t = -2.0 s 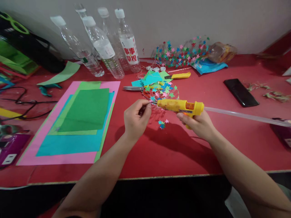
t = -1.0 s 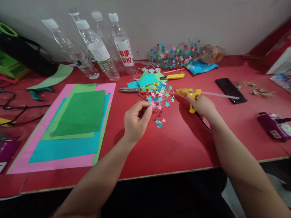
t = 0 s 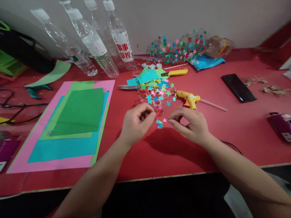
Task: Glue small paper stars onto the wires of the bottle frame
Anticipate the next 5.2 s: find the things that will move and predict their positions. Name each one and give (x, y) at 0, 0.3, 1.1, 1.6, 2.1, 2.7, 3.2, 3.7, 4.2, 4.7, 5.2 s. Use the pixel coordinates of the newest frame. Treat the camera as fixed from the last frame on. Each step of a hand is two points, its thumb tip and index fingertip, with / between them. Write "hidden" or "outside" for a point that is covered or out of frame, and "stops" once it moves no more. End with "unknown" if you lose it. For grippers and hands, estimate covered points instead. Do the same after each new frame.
small pink paper star: (167, 120) (167, 118) (163, 114) (162, 113) (161, 112) (162, 108) stops
left hand: (155, 114)/(154, 118) (151, 112)/(153, 109) (159, 116)/(162, 116) (158, 116)/(162, 114) (158, 115)/(161, 115) (156, 110)/(156, 112) stops
right hand: (169, 120)/(170, 123) (169, 118)/(168, 120) (166, 115)/(165, 119) (164, 114)/(162, 115) (164, 113)/(162, 113) (166, 114)/(163, 113) (167, 115)/(163, 114) stops

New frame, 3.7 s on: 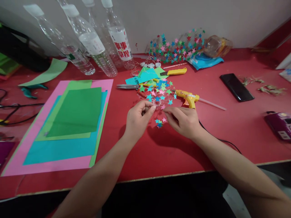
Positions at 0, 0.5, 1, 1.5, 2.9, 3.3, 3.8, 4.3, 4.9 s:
small pink paper star: (163, 107) (162, 107) (162, 106) (163, 106) (160, 108) (160, 108) (170, 102) (173, 103) (173, 103)
left hand: (155, 107)/(154, 110) (154, 108)/(154, 111) (155, 107)/(154, 110) (155, 108)/(155, 111) (157, 111)/(158, 106) (140, 97)/(139, 83) (150, 103)/(151, 100) (145, 102)/(144, 106) (148, 106)/(148, 111)
right hand: (168, 114)/(163, 113) (167, 114)/(164, 113) (169, 114)/(165, 113) (168, 114)/(164, 114) (170, 110)/(165, 103) (167, 110)/(165, 99) (171, 104)/(167, 91) (170, 118)/(167, 118) (168, 120)/(170, 124)

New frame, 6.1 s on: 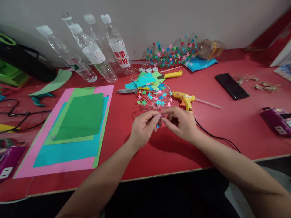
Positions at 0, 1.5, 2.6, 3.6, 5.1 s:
yellow hot glue gun: (186, 99) (191, 79) (177, 107) (177, 107) (187, 94)
small pink paper star: (161, 116) (145, 107) (144, 105) (144, 105) (155, 113)
left hand: (159, 115)/(163, 120) (143, 108)/(145, 112) (142, 107)/(144, 111) (142, 107)/(144, 110) (152, 114)/(153, 119)
right hand: (163, 117)/(163, 115) (191, 89)/(188, 89) (170, 113)/(172, 120) (169, 113)/(174, 119) (184, 98)/(189, 105)

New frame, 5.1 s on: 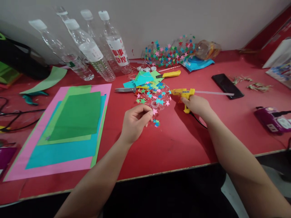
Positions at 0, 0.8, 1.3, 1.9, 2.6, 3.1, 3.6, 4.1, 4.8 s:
small pink paper star: (155, 111) (161, 121) (161, 114) (159, 112) (160, 113) (159, 113) (158, 112) (158, 111) (158, 109)
left hand: (152, 112)/(153, 117) (159, 121)/(158, 125) (155, 112)/(156, 108) (157, 115)/(160, 111) (157, 115)/(160, 114) (157, 115)/(160, 114) (157, 115)/(159, 115) (157, 113)/(158, 114) (156, 109)/(155, 112)
right hand: (183, 98)/(187, 104) (165, 122)/(162, 123) (166, 114)/(163, 116) (164, 114)/(165, 120) (164, 114)/(164, 118) (162, 113)/(161, 113) (162, 112)/(160, 113) (162, 112)/(159, 112) (164, 111)/(161, 111)

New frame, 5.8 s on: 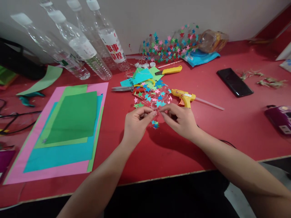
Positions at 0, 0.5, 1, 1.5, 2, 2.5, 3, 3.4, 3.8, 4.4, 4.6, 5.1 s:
left hand: (156, 112)/(155, 115) (155, 113)/(156, 115) (157, 117)/(157, 118) (155, 116)/(156, 112) (151, 118)/(150, 118) (143, 112)/(142, 119) (138, 108)/(137, 116) (141, 109)/(140, 118) (143, 110)/(142, 118) (151, 123)/(151, 126) (150, 122)/(151, 125) (155, 125)/(155, 129)
right hand: (162, 114)/(160, 113) (162, 113)/(158, 112) (160, 115)/(160, 116) (160, 112)/(159, 111) (166, 120)/(165, 121) (159, 125)/(162, 127) (157, 128)/(161, 126) (159, 126)/(164, 129) (157, 124)/(159, 124) (158, 122)/(157, 124) (161, 124)/(157, 123) (162, 126)/(160, 131)

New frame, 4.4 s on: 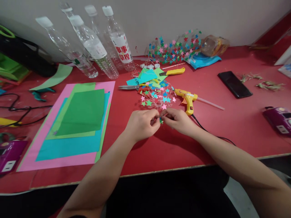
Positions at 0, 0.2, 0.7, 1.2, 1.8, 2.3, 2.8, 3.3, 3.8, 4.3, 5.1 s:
yellow hot glue gun: (188, 97) (188, 97) (188, 97) (187, 96) (200, 75) (181, 104) (180, 103) (180, 103) (180, 103) (179, 103) (196, 85)
small blue paper star: (161, 119) (160, 120) (164, 120) (144, 103) (145, 99) (144, 99) (145, 99) (145, 99) (145, 99) (145, 99) (149, 102)
left hand: (156, 119)/(156, 121) (155, 118)/(156, 120) (160, 119)/(160, 123) (142, 104)/(142, 108) (142, 101)/(143, 104) (143, 101)/(144, 104) (143, 102)/(144, 105) (143, 102)/(145, 105) (143, 102)/(145, 105) (143, 102)/(145, 104) (146, 104)/(147, 106)
right hand: (162, 118)/(161, 120) (165, 120)/(161, 120) (167, 120)/(165, 125) (185, 96)/(191, 103) (191, 90)/(192, 86) (173, 110)/(168, 108) (172, 109)/(177, 116) (172, 109)/(176, 116) (171, 110)/(172, 114) (171, 109)/(171, 113) (188, 89)/(188, 94)

